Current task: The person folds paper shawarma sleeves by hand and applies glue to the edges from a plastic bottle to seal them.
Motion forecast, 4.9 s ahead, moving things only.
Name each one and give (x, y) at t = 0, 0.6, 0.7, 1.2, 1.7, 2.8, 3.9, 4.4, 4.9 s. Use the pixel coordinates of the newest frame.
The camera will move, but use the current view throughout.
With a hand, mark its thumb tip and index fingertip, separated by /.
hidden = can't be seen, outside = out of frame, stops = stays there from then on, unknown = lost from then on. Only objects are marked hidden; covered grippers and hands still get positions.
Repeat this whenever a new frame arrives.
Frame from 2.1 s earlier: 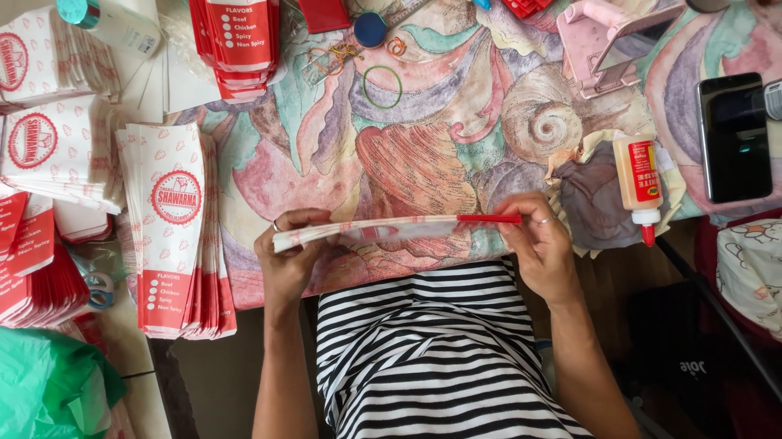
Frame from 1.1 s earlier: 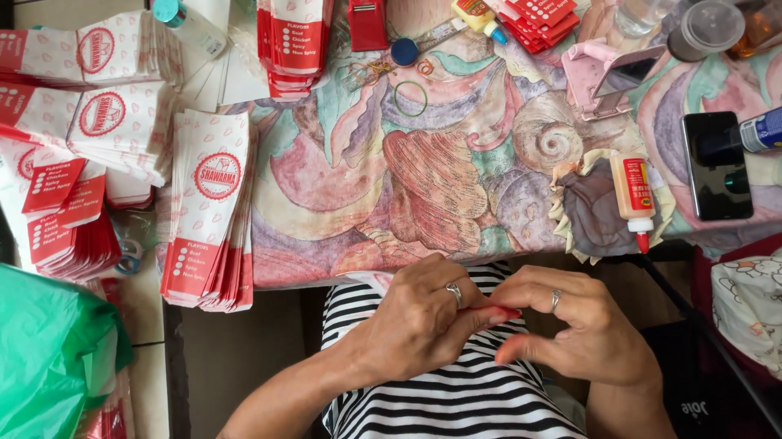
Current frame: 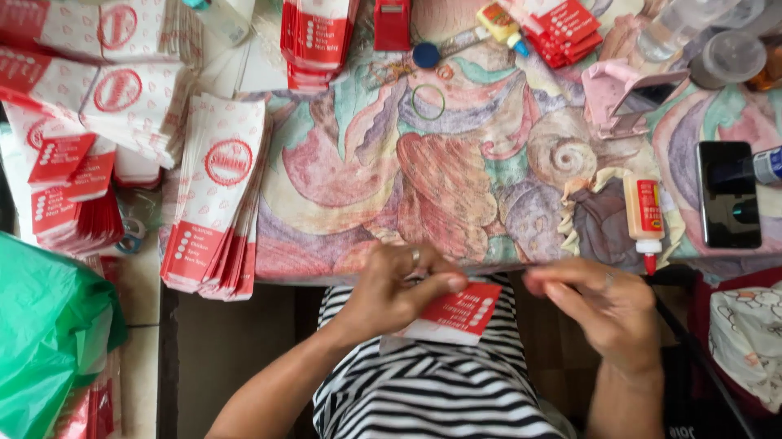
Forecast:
small bunch of shawarma sleeves: (440, 320) (448, 187) (442, 188) (435, 151) (421, 103) outside outside outside hidden
red and white shawarma sleeve: hidden hidden hidden hidden hidden hidden (401, 170) (453, 166) (457, 157)
red and white shawarma sleeve: hidden hidden hidden hidden hidden hidden (352, 164) (372, 164) (375, 166)
left hand: (464, 280)/(461, 281) (480, 248)/(477, 245) (476, 248)/(473, 243) (486, 247)/(484, 221) (358, 211)/(352, 175) (244, 171)/(233, 153) (420, 213)/(382, 178) (378, 220)/(385, 185) (454, 268)/(453, 236)
right hand: (549, 287)/(535, 276) (489, 246)/(485, 249) (492, 253)/(490, 251) (490, 256)/(487, 217) (517, 220)/(522, 210) (609, 5)/outside (437, 195)/(431, 178) (440, 225)/(453, 197) (445, 264)/(445, 237)

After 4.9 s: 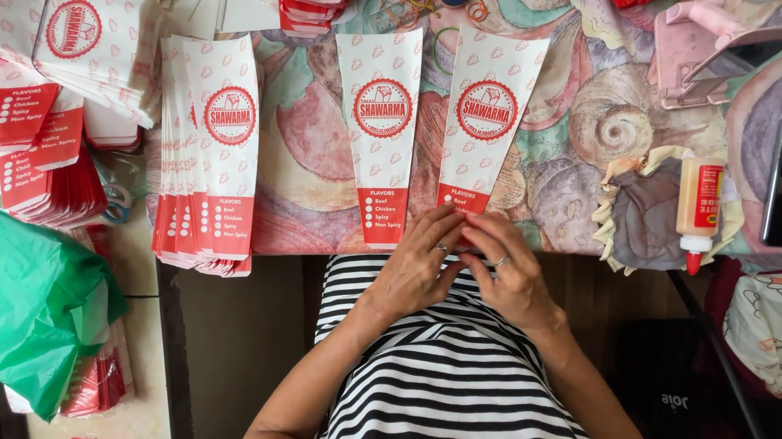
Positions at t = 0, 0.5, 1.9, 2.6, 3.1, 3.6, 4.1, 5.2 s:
red and white shawarma sleeve: (483, 132) (484, 132) (497, 132) (569, 132) (568, 130) (568, 130) (568, 130) (580, 133)
red and white shawarma sleeve: (382, 134) (382, 134) (382, 134) (478, 128) (485, 131) (488, 133) (490, 131) (510, 134)
left hand: (467, 260)/(470, 227) (478, 249)/(478, 240) (446, 229)/(467, 227) (470, 224)/(502, 197) (482, 250)/(481, 242) (482, 237)/(482, 232) (469, 237)/(489, 220) (491, 243)/(523, 223)
right hand: (458, 255)/(460, 228) (488, 252)/(489, 242) (487, 240)/(487, 218) (551, 237)/(552, 216) (492, 249)/(492, 238) (491, 238)/(500, 236) (518, 237)/(507, 232) (550, 237)/(563, 216)

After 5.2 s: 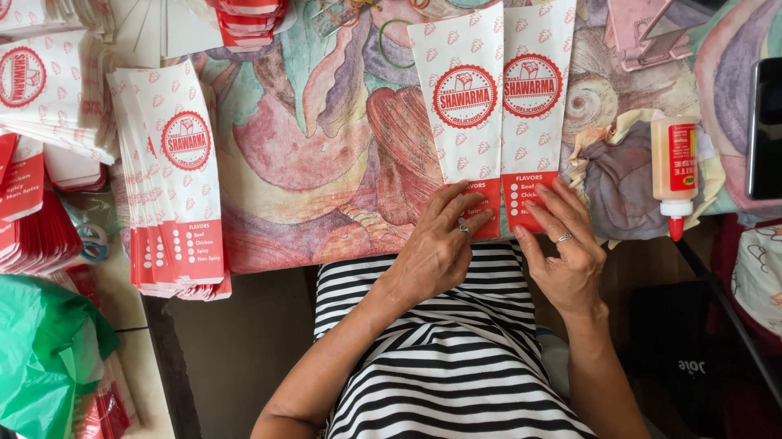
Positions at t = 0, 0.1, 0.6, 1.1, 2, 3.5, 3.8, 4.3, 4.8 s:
red and white shawarma sleeve: hidden hidden hidden (307, 148) (370, 136) (380, 136) (383, 135) (417, 130) (414, 131)
left hand: (461, 236)/(490, 211) (459, 235)/(489, 210) (183, 221)/(143, 209) (321, 204)/(282, 173) (385, 239)/(396, 222) (395, 236)/(401, 228) (386, 241)/(405, 215) (405, 244)/(433, 217) (408, 245)/(430, 214)
right hand: (517, 223)/(526, 200) (515, 224)/(524, 201) (519, 224)/(526, 208) (516, 220)/(522, 207) (411, 250)/(402, 223) (421, 235)/(417, 231) (447, 234)/(437, 221) (480, 224)/(486, 201) (478, 225)/(482, 202)

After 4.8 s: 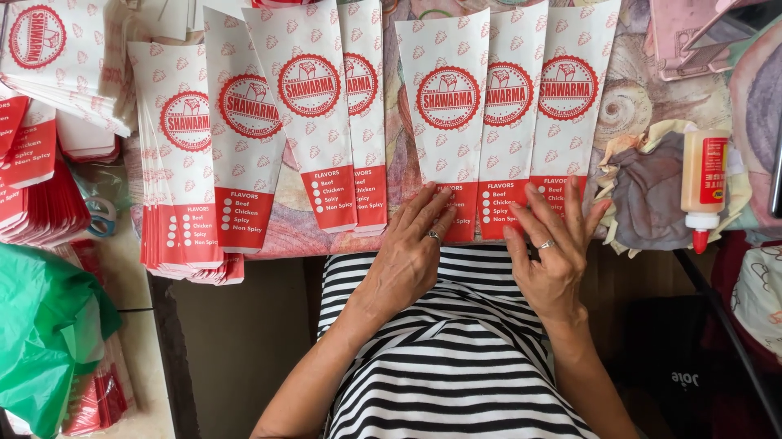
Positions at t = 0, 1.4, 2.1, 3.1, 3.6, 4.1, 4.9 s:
red and white shawarma sleeve: (315, 112) (366, 107) (388, 122) (394, 128) stops
red and white shawarma sleeve: (367, 112) (367, 112) (335, 127) (329, 125) (329, 125) (332, 134) (330, 137)
red and white shawarma sleeve: (249, 134) (268, 126) (257, 122) stops
left hand: (431, 241)/(456, 210) (302, 210)/(298, 179) (348, 225)/(355, 196) (400, 238)/(399, 233) (380, 238)/(394, 231) (373, 244)/(362, 220) (345, 250)/(346, 244)
right hand: (503, 225)/(510, 202) (382, 247)/(374, 207) (400, 243)/(398, 217) (411, 237)/(415, 233) (416, 232)/(411, 224) (417, 234)/(405, 223) (360, 248)/(358, 241)

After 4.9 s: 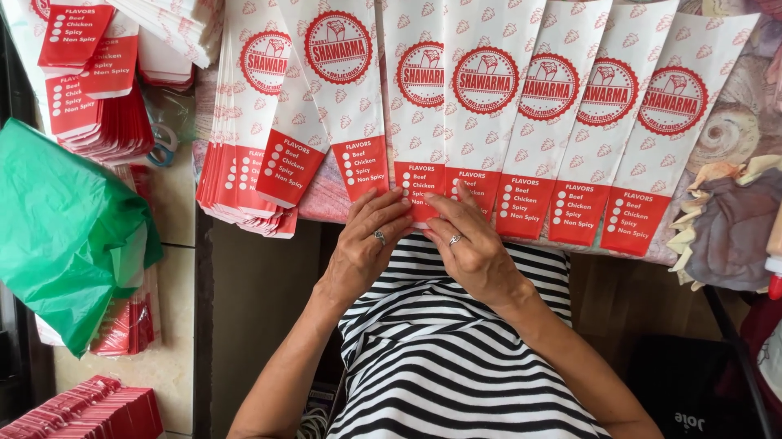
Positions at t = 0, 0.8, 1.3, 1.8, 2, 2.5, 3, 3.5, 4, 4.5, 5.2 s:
red and white shawarma sleeve: (346, 79) (344, 80) (366, 92) (369, 100) stops
red and white shawarma sleeve: (303, 104) (303, 104) (303, 104) (303, 104) (303, 104) (303, 104) (309, 100) (321, 108) stops
left hand: (412, 227)/(414, 221) (373, 204)/(374, 184) (366, 219)/(377, 207) (368, 222)/(376, 212) (365, 222)/(368, 209) (360, 207)/(361, 203) (296, 173)/(306, 165) (300, 185)/(296, 166) (325, 189)/(315, 170) (338, 183)/(326, 157) (313, 224)/(312, 215)
right hand: (425, 228)/(425, 220) (428, 218)/(424, 209) (430, 220)/(422, 207) (380, 226)/(378, 212) (381, 221)/(382, 212) (377, 211)/(384, 208) (382, 212)/(383, 206) (384, 213)/(378, 197) (383, 215)/(369, 200) (384, 216)/(371, 200) (329, 227)/(330, 216)

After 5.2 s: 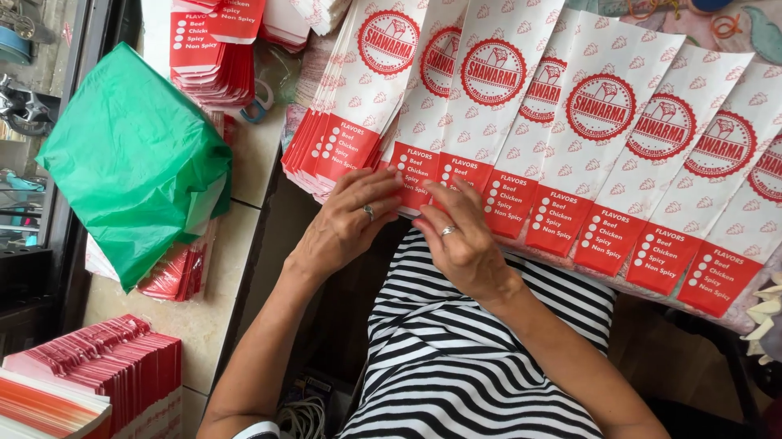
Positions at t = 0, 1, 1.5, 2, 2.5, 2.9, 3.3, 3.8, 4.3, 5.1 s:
red and white shawarma sleeve: (430, 98) (433, 93) (426, 79) (420, 90) stops
left hand: (400, 211)/(403, 202) (395, 189)/(400, 184) (398, 185)/(419, 178) (407, 192)/(420, 191) (464, 219)/(480, 231) (534, 246)/(555, 262) (673, 274)/(735, 281) (726, 303)/(711, 302) (680, 305)/(697, 292) (672, 313)/(704, 292)
right hand: (414, 218)/(419, 208) (416, 198)/(419, 198) (440, 199)/(427, 173) (461, 221)/(451, 210) (530, 254)/(537, 247) (579, 295)/(588, 286) outside outside (764, 350)/outside (770, 362)/outside

